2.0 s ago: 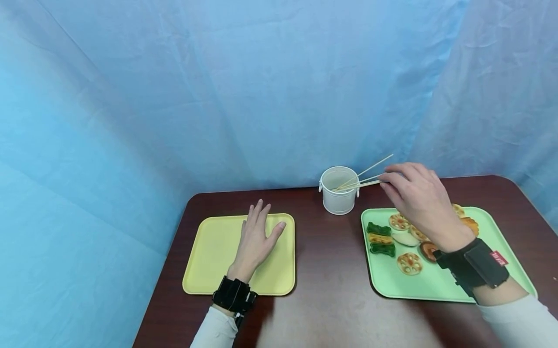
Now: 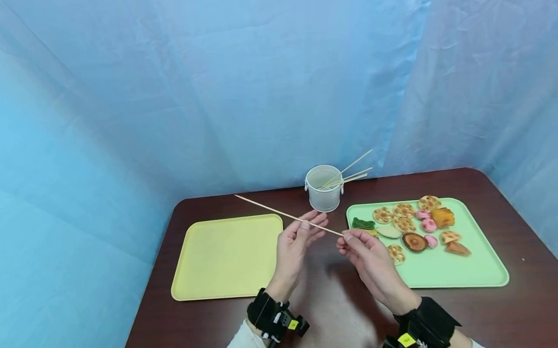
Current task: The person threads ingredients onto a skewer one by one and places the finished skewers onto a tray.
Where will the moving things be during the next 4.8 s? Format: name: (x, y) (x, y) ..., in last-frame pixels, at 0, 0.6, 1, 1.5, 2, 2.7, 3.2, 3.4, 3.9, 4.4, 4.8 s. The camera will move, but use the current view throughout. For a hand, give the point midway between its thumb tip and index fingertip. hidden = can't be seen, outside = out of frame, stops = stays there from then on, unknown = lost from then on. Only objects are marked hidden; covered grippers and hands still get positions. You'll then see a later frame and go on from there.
wooden skewer: (290, 216) (274, 208) (272, 209) (273, 211) (275, 212) (289, 220) (313, 231) stops
green pepper piece: (366, 242) (366, 242) (366, 242) (367, 243) (367, 243) (365, 226) (367, 207) (358, 200) (358, 204) (357, 197) (360, 199)
left hand: (314, 216) (294, 212) (288, 214) (288, 217) (290, 219) (298, 229) (310, 241) stops
right hand: (345, 233) (374, 228) (376, 238) (373, 243) (376, 245) (369, 231) (370, 211) (365, 206) (359, 208) (359, 203) (361, 203)

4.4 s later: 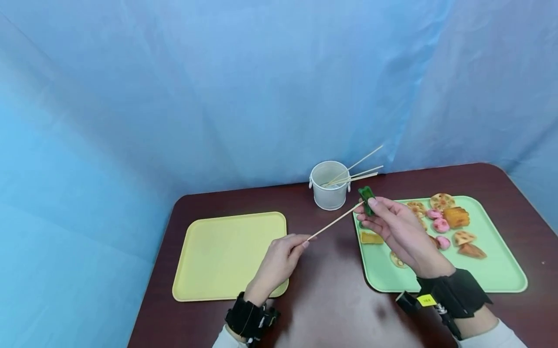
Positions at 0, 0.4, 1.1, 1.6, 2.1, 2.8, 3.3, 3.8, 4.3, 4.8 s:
wooden skewer: (319, 232) (320, 233) (327, 239) (330, 239) (331, 238) (339, 228) (339, 226) (334, 231) (325, 233) (325, 235)
green pepper piece: (367, 200) (369, 202) (368, 201) (369, 200) (364, 203) (340, 223) (332, 230) (329, 232) (324, 235) (324, 238)
left hand: (314, 243) (313, 243) (322, 248) (323, 249) (326, 249) (331, 241) (332, 240) (330, 242) (321, 243) (321, 245)
right hand: (368, 204) (370, 204) (372, 202) (374, 200) (371, 202) (344, 219) (336, 226) (336, 229) (367, 224) (373, 234)

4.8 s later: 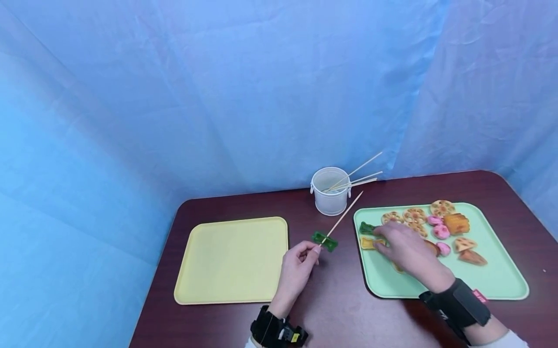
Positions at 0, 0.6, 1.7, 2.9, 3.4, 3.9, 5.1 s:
wooden skewer: (325, 239) (326, 240) (326, 243) (330, 249) stops
green pepper piece: (324, 242) (325, 242) (324, 247) (327, 254) (329, 252) (330, 251) (334, 251)
yellow pepper piece: (371, 244) (371, 243) (375, 215) (372, 210) (368, 206) (374, 210) (353, 228)
left hand: (321, 249) (322, 250) (321, 254) (323, 259) (324, 258) (325, 258) (330, 256)
right hand: (374, 239) (373, 244) (378, 219) (376, 211) (370, 209) (377, 209) (359, 222)

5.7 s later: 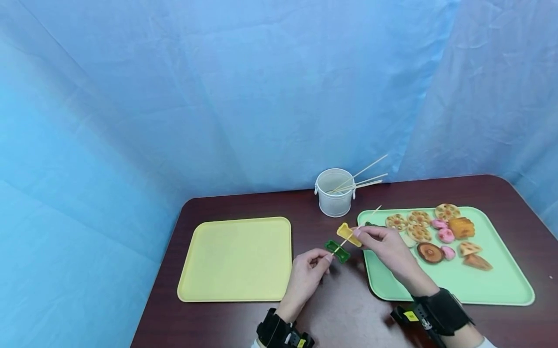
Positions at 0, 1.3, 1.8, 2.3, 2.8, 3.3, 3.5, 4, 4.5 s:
green pepper piece: (337, 251) (327, 250) (327, 250) (327, 251) (326, 251) (327, 254) stops
yellow pepper piece: (350, 235) (337, 237) (337, 237) (336, 237) (336, 237) (338, 240) stops
green pepper piece: (373, 225) (373, 228) (374, 227) (376, 224) (375, 217) (378, 211) (378, 211) (375, 208) (372, 210)
left hand: (334, 256) (324, 257) (324, 257) (324, 257) (323, 256) (324, 259) stops
right hand: (353, 231) (378, 224) (379, 234) (377, 227) (378, 222) (383, 216) (382, 215) stops

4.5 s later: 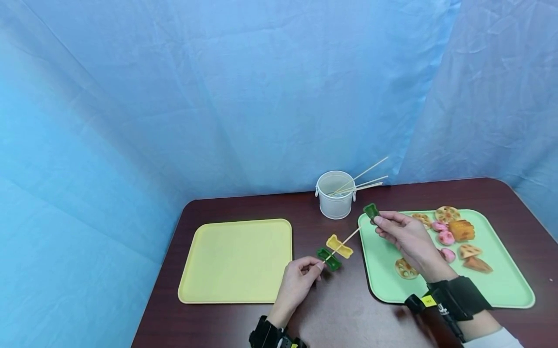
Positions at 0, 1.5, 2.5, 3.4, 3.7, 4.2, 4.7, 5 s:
wooden skewer: (331, 254) (333, 254) (333, 255) (268, 245) (243, 250) (205, 255) (193, 258) (190, 260)
green pepper piece: (329, 259) (332, 258) (332, 258) (271, 247) (246, 253) (211, 258) (198, 259) (196, 260)
yellow pepper piece: (339, 246) (343, 244) (342, 245) (279, 231) (254, 238) (217, 242) (203, 245) (201, 247)
green pepper piece: (372, 213) (359, 229) (352, 234) (284, 218) (258, 225) (217, 230) (206, 233) (204, 235)
left hand: (325, 265) (329, 264) (328, 264) (272, 255) (247, 259) (213, 265) (199, 266) (197, 268)
right hand: (379, 217) (366, 227) (359, 231) (377, 227) (378, 226) (376, 227) (376, 230) (375, 231)

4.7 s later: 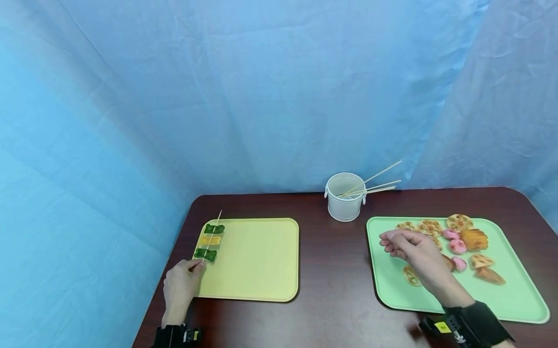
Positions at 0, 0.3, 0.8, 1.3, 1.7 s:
left hand: (205, 262) (204, 263) (206, 264) (207, 248) (242, 228)
right hand: (386, 235) (385, 236) (385, 236) (392, 232) (400, 216)

